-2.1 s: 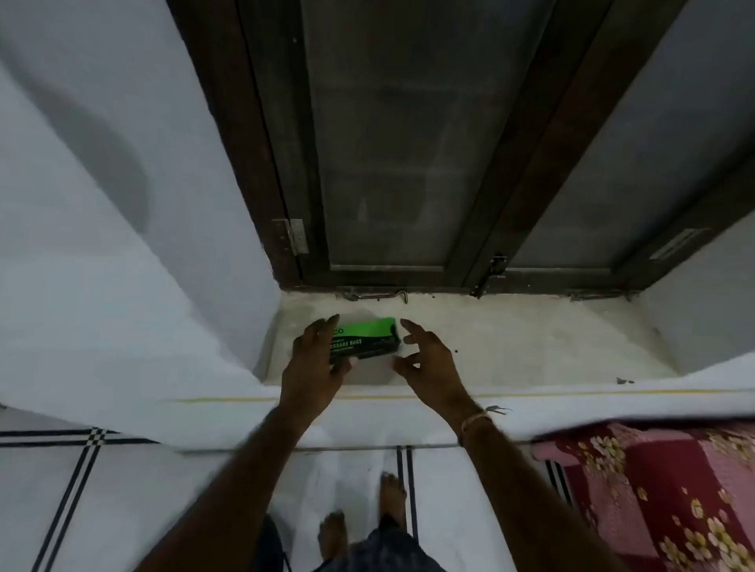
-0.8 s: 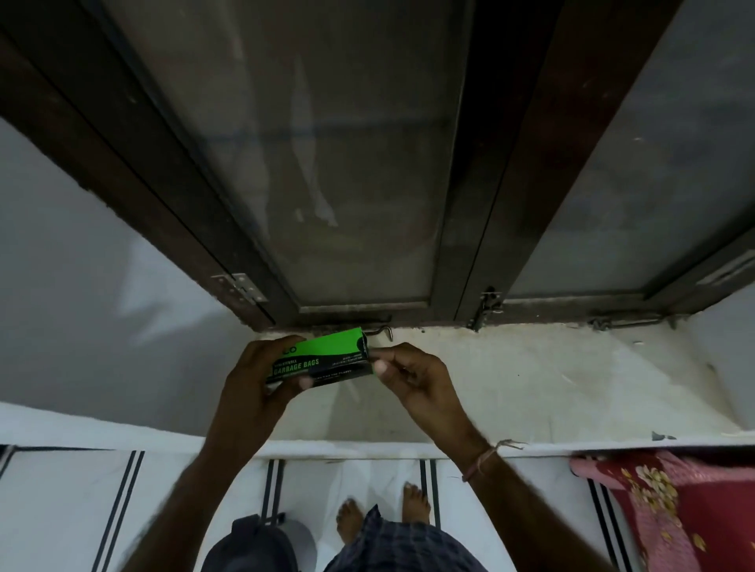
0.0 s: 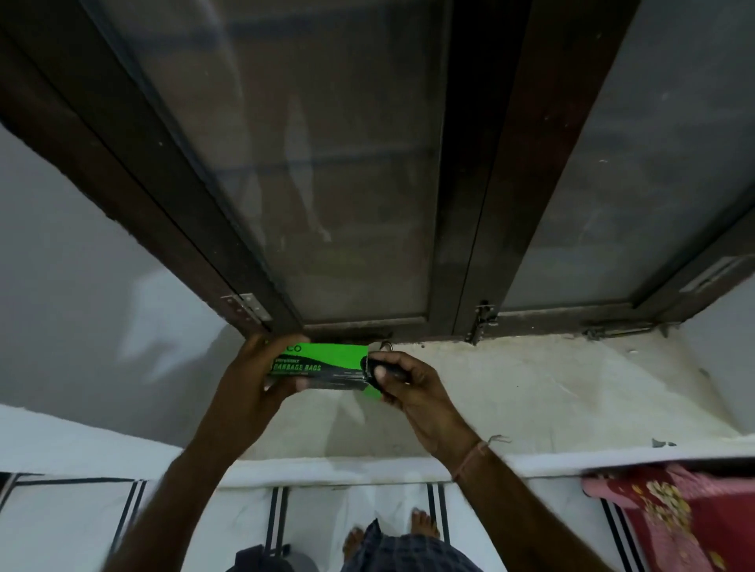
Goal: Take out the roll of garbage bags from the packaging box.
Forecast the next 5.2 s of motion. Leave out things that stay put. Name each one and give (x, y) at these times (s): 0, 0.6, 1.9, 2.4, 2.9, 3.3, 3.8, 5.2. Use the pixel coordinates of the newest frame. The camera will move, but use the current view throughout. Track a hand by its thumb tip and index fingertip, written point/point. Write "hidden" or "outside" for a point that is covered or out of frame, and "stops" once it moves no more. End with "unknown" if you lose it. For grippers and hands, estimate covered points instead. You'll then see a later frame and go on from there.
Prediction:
green and black garbage bag box: (319, 366) (317, 388) stops
roll of black garbage bags: (385, 370) (358, 378) (356, 421) (348, 428) (333, 436) (309, 440) (283, 460) (268, 474)
single black garbage bag: hidden hidden (390, 404) (386, 410) (374, 420) (353, 427) (327, 456) (315, 474)
left hand: (309, 375)/(307, 339) (353, 375)/(361, 362) (343, 390)/(372, 381) (342, 383)/(360, 375) (322, 394)/(350, 386) (302, 395)/(329, 387) (269, 412)/(307, 404) (257, 426)/(301, 417)
right hand: (377, 374)/(371, 357) (381, 381)/(374, 372) (402, 360)/(377, 371) (392, 368)/(374, 371) (373, 376)/(367, 385) (341, 383)/(343, 401) (313, 409)/(310, 404) (317, 426)/(303, 427)

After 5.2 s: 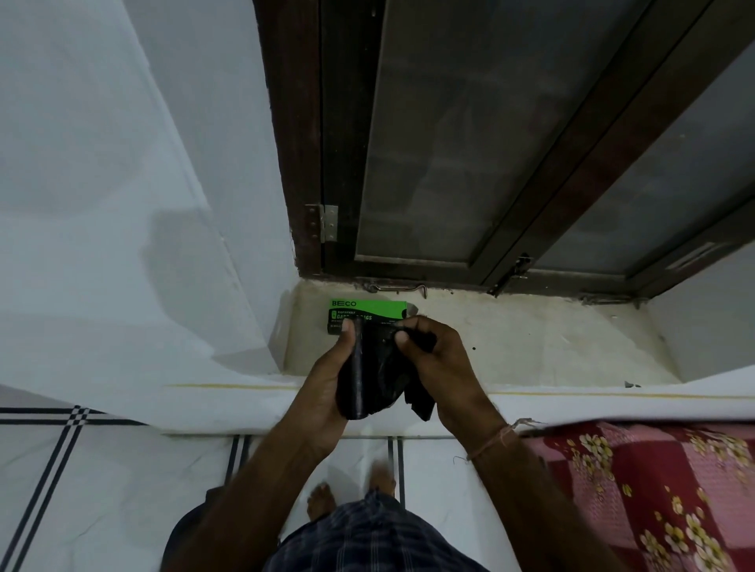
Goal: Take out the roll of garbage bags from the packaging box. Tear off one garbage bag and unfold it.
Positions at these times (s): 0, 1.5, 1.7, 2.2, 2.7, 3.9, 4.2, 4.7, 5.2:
green and black garbage bag box: (368, 313) (368, 313) (368, 313) (368, 313) (368, 313) (371, 317) (382, 314) (399, 318) (405, 325)
roll of black garbage bags: (353, 370) (377, 380) (390, 375) (417, 352) (400, 346) (444, 312) (443, 308) (443, 306) hidden
single black garbage bag: (400, 372) (417, 379) (424, 370) (455, 354) (478, 354) (498, 357) (494, 353) (482, 357) (480, 364)
left hand: (350, 324)/(382, 324) (365, 331)/(394, 331) (376, 324)/(402, 324) (396, 312)/(417, 316) (385, 305)/(399, 310) (374, 339)/(365, 303) (389, 333)/(376, 299) (414, 332)/(384, 302) (421, 339)/(393, 308)
right hand: (398, 334)/(390, 331) (398, 340)/(394, 337) (408, 332)/(402, 327) (443, 313)/(441, 315) (456, 309)/(459, 316) (471, 306)/(462, 305) (466, 304)/(457, 299) (458, 300)/(451, 304) (447, 319)/(451, 303)

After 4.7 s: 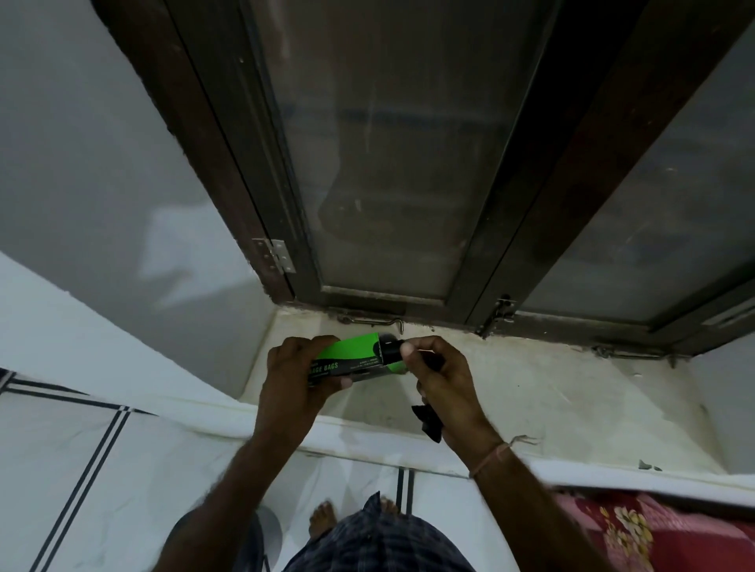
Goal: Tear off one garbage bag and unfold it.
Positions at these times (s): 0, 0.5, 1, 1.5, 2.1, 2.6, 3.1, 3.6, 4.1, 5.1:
green and black garbage bag box: (343, 360) (346, 368) (336, 368) (332, 369) (333, 365) (325, 368) stops
single black garbage bag: (429, 414) (425, 422) (417, 426) (405, 430) (403, 432) (291, 474) outside outside outside outside
left hand: (351, 378)/(336, 340) (354, 387)/(340, 348) (342, 390)/(324, 349) (340, 392)/(322, 351) (339, 396)/(320, 348) (298, 456)/(306, 447) outside outside outside outside
right hand: (409, 346)/(405, 349) (394, 366)/(404, 348) (390, 367)/(393, 342) (373, 376)/(376, 345) (374, 376)/(375, 365) (298, 408)/(275, 412) outside outside outside outside

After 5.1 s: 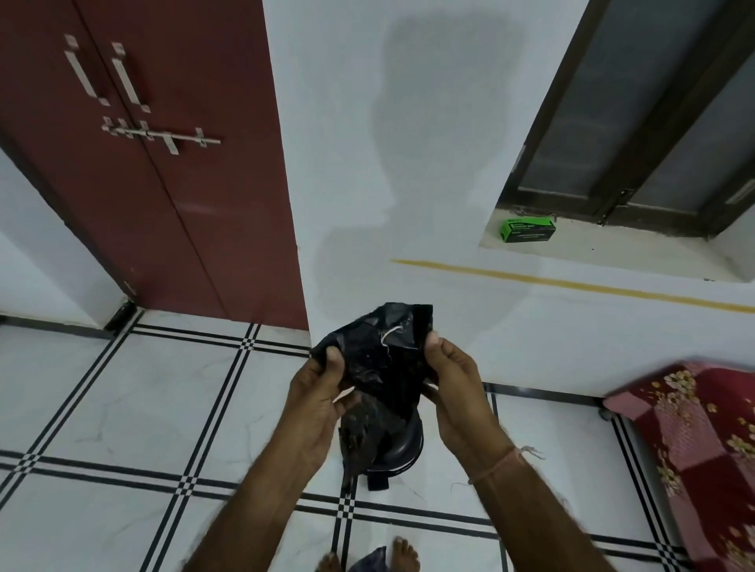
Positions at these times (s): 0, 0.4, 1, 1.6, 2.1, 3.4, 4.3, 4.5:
single black garbage bag: (380, 366) (383, 387) (381, 421) (382, 390) (371, 389) (367, 400) (377, 380) (391, 393)
left hand: (339, 349)/(359, 344) (327, 361)/(338, 360) (390, 363)/(392, 367) (335, 361)/(359, 365) (301, 367)/(330, 367) (307, 368)/(322, 371) (334, 365)/(344, 373) (356, 396)/(368, 404)
right hand: (430, 334)/(403, 345) (434, 334)/(409, 350) (393, 364)/(386, 370) (426, 353)/(402, 364) (431, 368)/(418, 355) (428, 359)/(406, 373) (448, 353)/(423, 357) (435, 379)/(417, 379)

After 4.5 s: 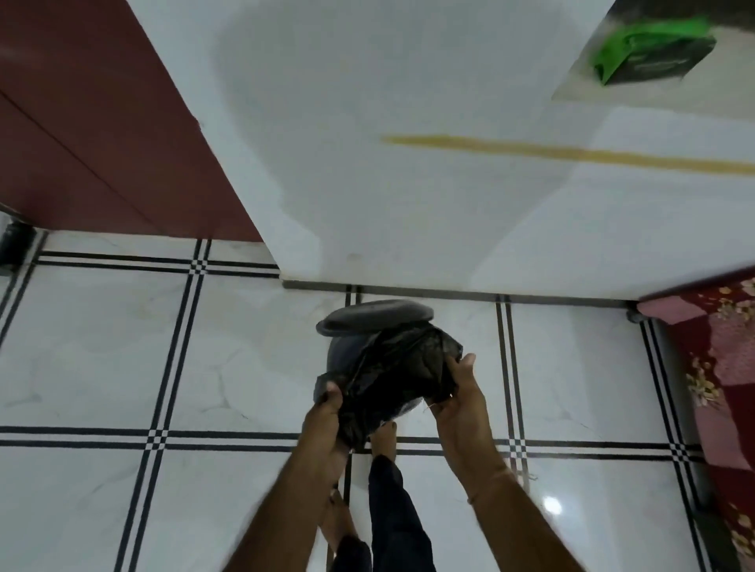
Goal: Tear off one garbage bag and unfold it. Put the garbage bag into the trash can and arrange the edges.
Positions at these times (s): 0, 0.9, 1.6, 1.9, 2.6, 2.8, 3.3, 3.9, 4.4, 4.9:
single black garbage bag: (392, 376) (380, 381) (377, 368) (375, 363) (367, 382) (368, 384) (370, 375) (373, 371) (377, 356) (377, 355)
left hand: (335, 382)/(356, 387) (317, 365)/(329, 363) (335, 364)/(339, 339) (339, 370)/(347, 341) (335, 378)/(351, 362) (336, 382)/(353, 369) (341, 366)/(348, 360) (333, 355)/(331, 356) (331, 333)/(338, 323) (333, 342)/(340, 333)
right hand: (466, 359)/(433, 352) (461, 352)/(434, 357) (433, 347)/(415, 347) (419, 351)/(420, 358) (387, 367)/(386, 370) (387, 359)/(387, 363) (382, 347)/(388, 357) (410, 344)/(402, 341) (399, 321)/(396, 313) (409, 317)/(408, 339)

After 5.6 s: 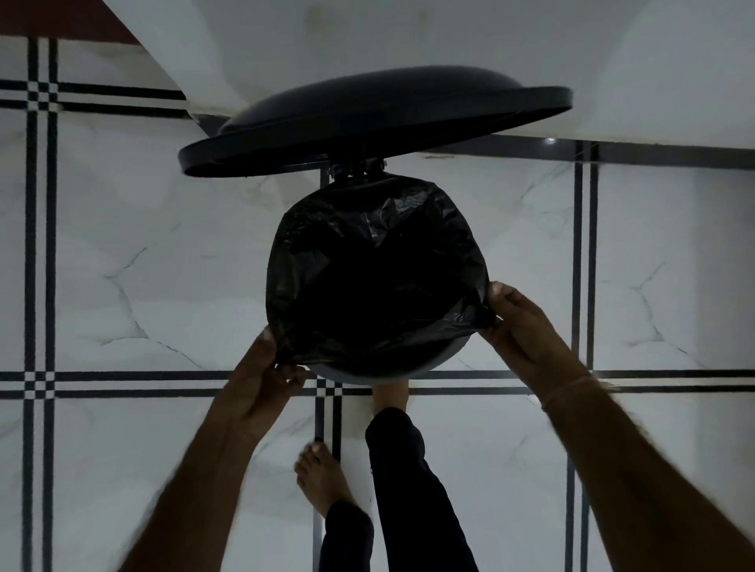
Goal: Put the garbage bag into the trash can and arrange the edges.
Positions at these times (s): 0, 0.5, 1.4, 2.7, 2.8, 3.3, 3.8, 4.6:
left hand: (280, 326)/(295, 322) (285, 345)/(306, 350) (306, 342)/(307, 343) (271, 254)/(275, 270) (274, 266)/(281, 271) (300, 190)/(306, 203) (299, 358)/(302, 357) (269, 272)/(285, 284)
right hand: (488, 290)/(482, 292) (485, 326)/(460, 332) (474, 327)/(453, 327) (478, 229)/(470, 249) (473, 226)/(468, 249) (427, 166)/(428, 189) (449, 174)/(436, 214) (329, 275)/(339, 261)

